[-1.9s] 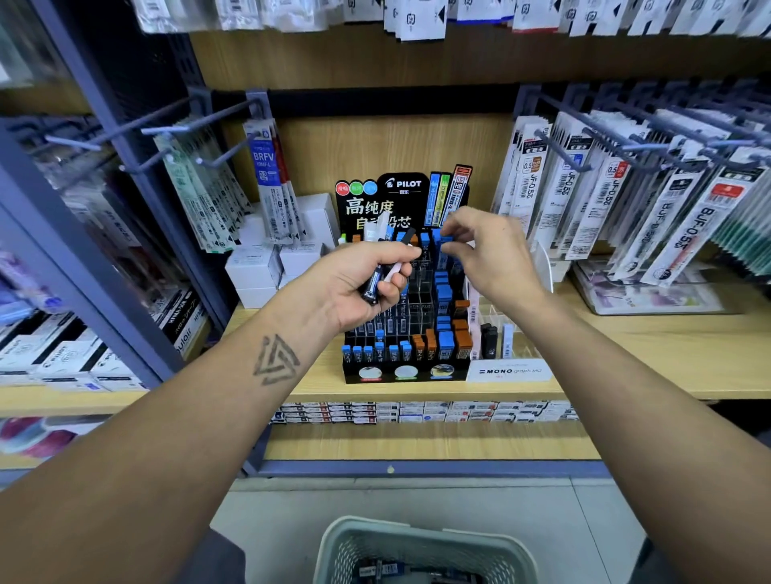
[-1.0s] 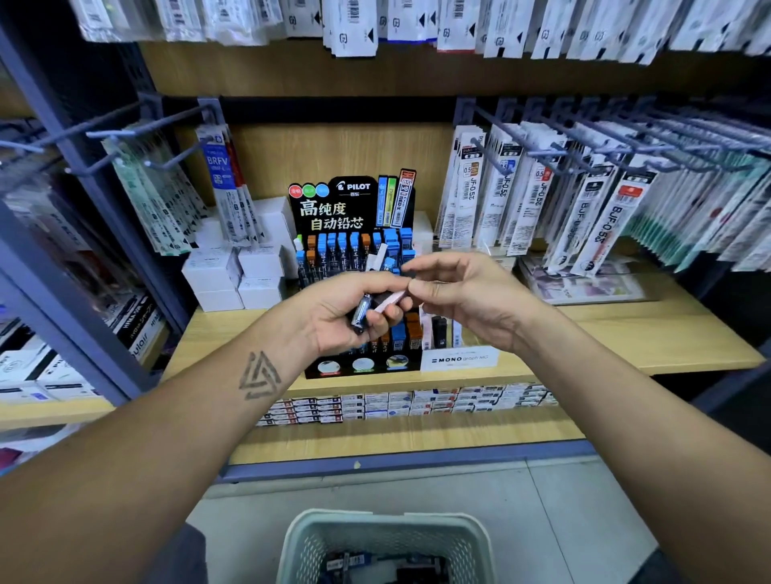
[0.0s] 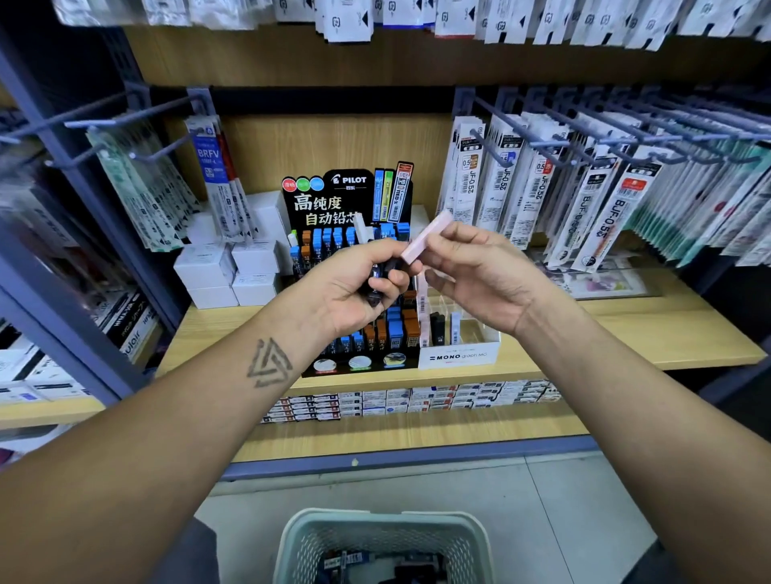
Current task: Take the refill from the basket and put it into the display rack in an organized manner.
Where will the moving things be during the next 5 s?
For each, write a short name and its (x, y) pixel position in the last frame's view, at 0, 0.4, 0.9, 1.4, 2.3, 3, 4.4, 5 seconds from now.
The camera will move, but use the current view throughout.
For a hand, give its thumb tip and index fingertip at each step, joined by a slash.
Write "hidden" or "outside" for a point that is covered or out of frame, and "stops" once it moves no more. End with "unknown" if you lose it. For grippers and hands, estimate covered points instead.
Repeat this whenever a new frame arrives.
bunch of pencil lead cases: (373, 265) (375, 254) (396, 242) (370, 248) (370, 249) (368, 257) (373, 273) (356, 271)
pink lead case: (428, 236) (441, 255) (454, 252) (438, 274) (421, 291) (426, 294) stops
slim blue-capped lead case: hidden hidden hidden hidden hidden hidden (397, 256) (383, 264)
left hand: (411, 255)/(419, 260) (413, 246)/(395, 249) (427, 268)/(416, 264) (401, 252)/(392, 256) (402, 258)/(392, 261) (401, 268)/(385, 264) (410, 283)/(397, 280) (387, 280)/(391, 286)
right hand: (429, 244)/(423, 238) (448, 274)/(439, 266) (457, 256)/(450, 247) (437, 275)/(433, 268) (431, 280)/(422, 275) (453, 274)/(435, 263) (434, 268)/(424, 249) (430, 273)/(422, 254)

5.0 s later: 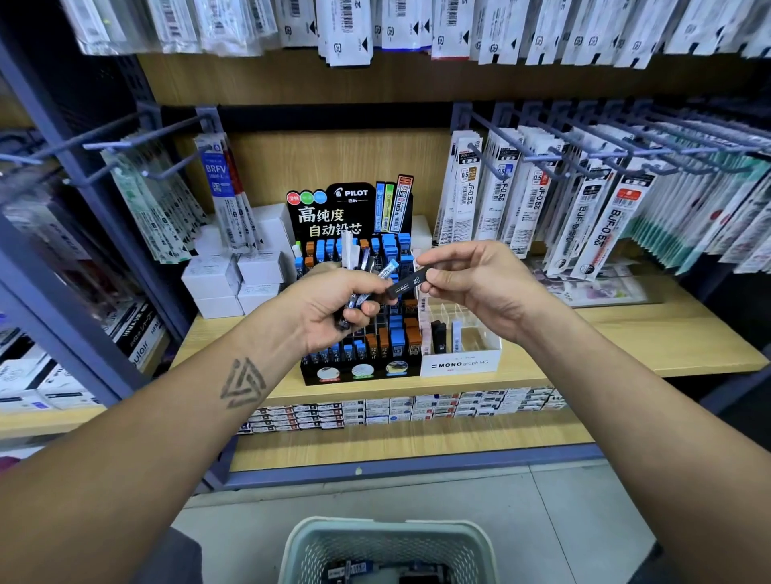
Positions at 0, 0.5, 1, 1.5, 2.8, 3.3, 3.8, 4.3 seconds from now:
bunch of pencil lead cases: (357, 282) (367, 280) (377, 274) (380, 276) (381, 278) stops
black lead case: (407, 283) (422, 280) (448, 315) (448, 335) (445, 335) stops
left hand: (387, 290)/(391, 296) (398, 292)/(394, 294) (403, 285)/(386, 276) (410, 289)/(398, 286) (412, 294)/(405, 291) (412, 294)/(406, 290) (413, 295)/(401, 290) (416, 299)/(407, 296)
right hand: (429, 283)/(420, 264) (438, 275)/(430, 262) (458, 302)/(456, 290) (449, 327)/(442, 317) (462, 335)/(444, 316) (458, 360)/(443, 325) (465, 357)/(450, 316) (453, 353)/(450, 344)

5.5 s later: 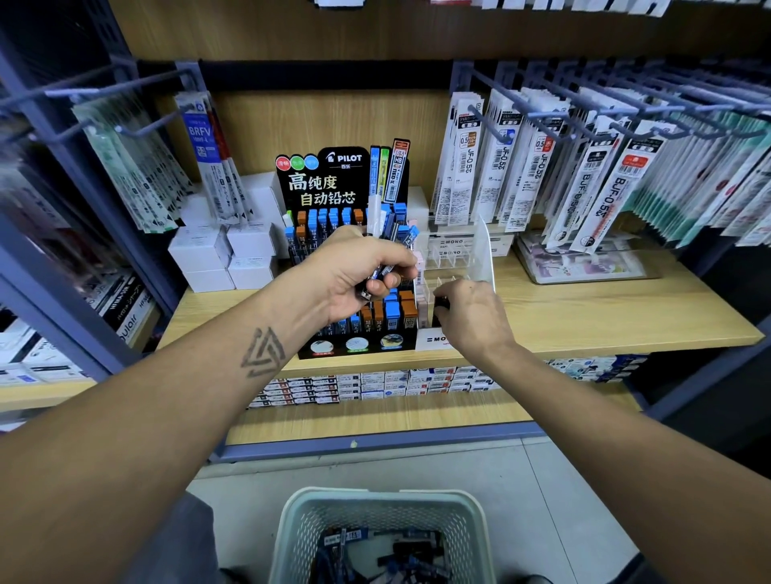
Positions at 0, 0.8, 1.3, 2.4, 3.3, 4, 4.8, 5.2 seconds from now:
bunch of pencil lead cases: (379, 247) (375, 243) (377, 243) (377, 247) (395, 268) (379, 265) (266, 251) (251, 259)
slim blue-capped lead case: (407, 237) (402, 238) (404, 237) (404, 240) (414, 266) (435, 259) (320, 280) (315, 312)
left hand: (408, 267)/(400, 263) (405, 264)/(399, 262) (405, 262)/(396, 252) (406, 269)/(396, 261) (420, 293)/(410, 283) (416, 265)/(406, 271) (294, 223)/(295, 234) (279, 247)/(274, 246)
right hand: (450, 307)/(443, 312) (439, 301)/(443, 296) (443, 299)/(431, 297) (438, 295)/(446, 301) (442, 276)/(432, 273) (455, 246)/(455, 238) (324, 261)/(319, 258) (313, 304)/(304, 304)

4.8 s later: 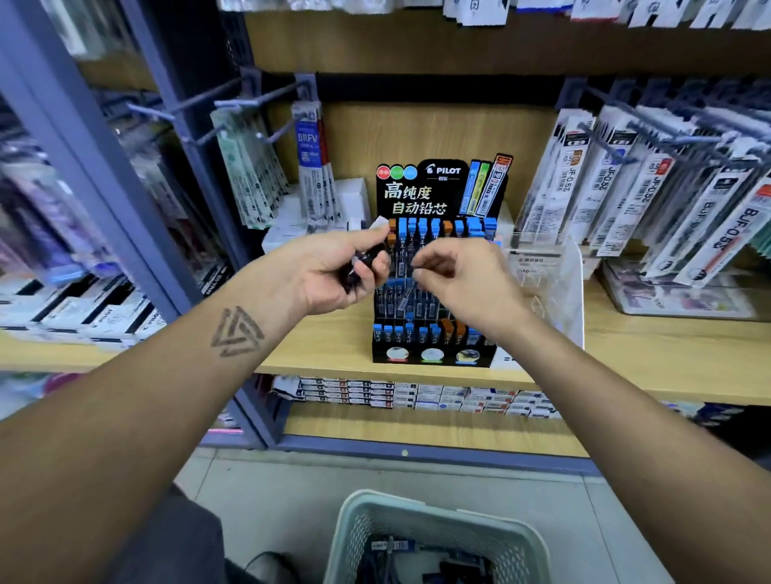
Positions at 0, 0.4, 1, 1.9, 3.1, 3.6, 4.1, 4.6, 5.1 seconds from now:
bunch of pencil lead cases: (364, 256) (350, 263) (366, 270) (457, 246) (479, 270) (486, 269) (488, 251) stops
slim blue-capped lead case: (410, 289) (397, 319) hidden hidden hidden hidden hidden hidden hidden
black lead case: hidden hidden (374, 286) (549, 267) (547, 291) stops
pale white lead case: hidden hidden (387, 252) (477, 229) (505, 270) (526, 266) (543, 282) (537, 272) (576, 281)
left hand: (394, 232)/(393, 243) (377, 254)/(372, 252) (395, 276)/(399, 282) (487, 249)/(467, 246) (512, 273)/(505, 275) (517, 277)/(517, 275) (526, 264)/(508, 266) (527, 268)/(512, 265) (519, 252)/(516, 264)
right hand: (415, 271)/(411, 268) (397, 311)/(388, 310) (396, 276)/(393, 263) (567, 257)/(559, 247) (518, 254)/(511, 257) (538, 262)/(531, 245) (535, 274)/(521, 274) (542, 281)/(540, 277) (577, 271)/(580, 266)

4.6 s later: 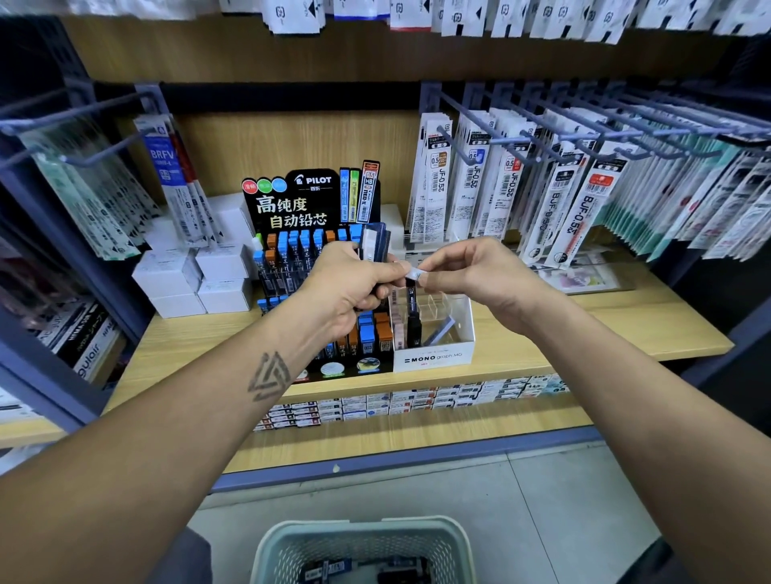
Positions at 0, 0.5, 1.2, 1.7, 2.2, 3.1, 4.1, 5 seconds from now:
pale white lead case: (416, 273) (457, 277) (447, 313) (450, 325) (446, 328) hidden hidden hidden
lavender lead case: (441, 331) (441, 331) (441, 331) hidden hidden (424, 318) hidden (428, 331)
left hand: (405, 271)/(395, 268) (396, 256)/(397, 268) (403, 271)/(394, 277) (402, 274)/(385, 273) (402, 274)/(391, 277) (389, 271)/(378, 272) (389, 273)/(384, 278) (391, 276)/(385, 281)
right hand: (419, 283)/(418, 279) (457, 267)/(458, 262) (460, 303)/(458, 297) (458, 311)/(447, 305) (462, 315)/(444, 314) (424, 330)/(416, 317) (433, 316)/(421, 313) (441, 311)/(429, 309)

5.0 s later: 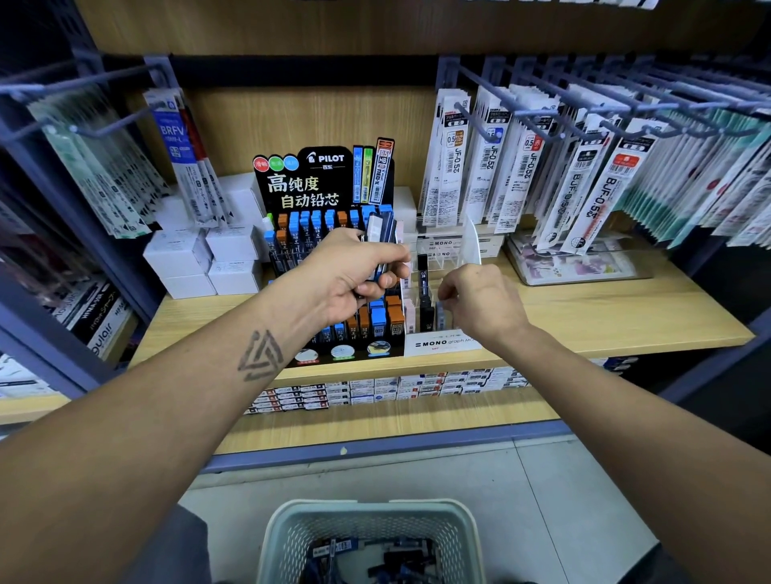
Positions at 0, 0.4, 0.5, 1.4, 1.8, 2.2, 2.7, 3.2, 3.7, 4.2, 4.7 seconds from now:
bunch of pencil lead cases: (378, 241) (390, 282) (396, 283) (358, 268) (356, 251) (367, 248) (370, 271) (367, 282) (327, 224) (307, 203) (320, 213)
black lead case with white label: hidden hidden (411, 278) (393, 265) (458, 258) (428, 261) (422, 264) stops
wide blue-capped lead case: hidden hidden hidden (376, 255) (369, 238) (381, 234) (387, 254) (409, 268) (362, 257) (437, 200) (390, 213)
left hand: (405, 257)/(397, 263) (419, 283)/(426, 289) (422, 285)/(433, 294) (383, 280)/(389, 280) (381, 263)/(381, 264) (393, 257)/(389, 262) (397, 275)/(400, 276) (398, 280)/(403, 284) (350, 247)/(352, 241) (332, 219)/(331, 218) (340, 227)/(340, 227)
right hand: (454, 295)/(441, 294) (438, 251)/(434, 249) (425, 258)/(418, 253) (403, 261)/(405, 247) (470, 242)/(469, 234) (432, 250)/(430, 242) (437, 246)/(429, 244) (422, 254)/(421, 242) (371, 270)/(373, 258) (425, 203)/(427, 190) (394, 208)/(391, 190)

